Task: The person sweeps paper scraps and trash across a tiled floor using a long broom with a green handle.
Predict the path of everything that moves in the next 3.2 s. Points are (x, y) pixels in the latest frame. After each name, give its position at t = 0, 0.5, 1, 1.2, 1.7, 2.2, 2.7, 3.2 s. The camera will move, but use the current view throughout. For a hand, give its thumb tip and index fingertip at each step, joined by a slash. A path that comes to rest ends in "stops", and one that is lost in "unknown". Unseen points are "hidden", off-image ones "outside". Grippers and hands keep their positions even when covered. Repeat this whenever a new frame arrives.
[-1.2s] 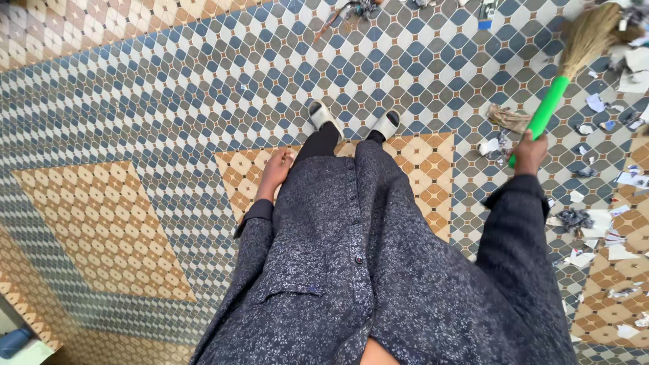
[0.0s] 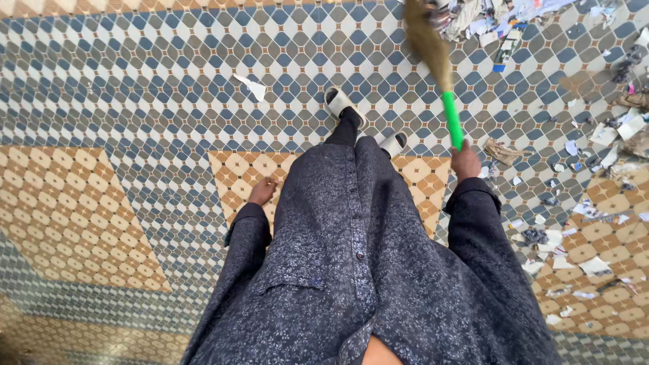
straw broom with green handle: (446, 88) (523, 102) (306, 99) (248, 111) (346, 28) outside outside outside
pointed white paper scrap: (253, 88) (253, 88) (253, 88) (253, 88) (300, 29) hidden hidden hidden
clump of mixed paper and trash: (482, 17) (569, 19) (593, 14) stops
left hand: (279, 175)/(276, 178) (279, 136)/(280, 133) (284, 155)/(284, 155) (276, 167)/(280, 168) (306, 201)/(305, 201) (298, 76)/(296, 70) (313, 119)/(308, 119) (276, 78)/(275, 78)
right hand: (451, 142)/(466, 132) (498, 153)/(498, 157) (367, 126)/(368, 106) (299, 117)/(296, 103) (384, 70)/(385, 51) (555, 48)/(570, 41) (541, 67)/(556, 49) (332, 1)/outside

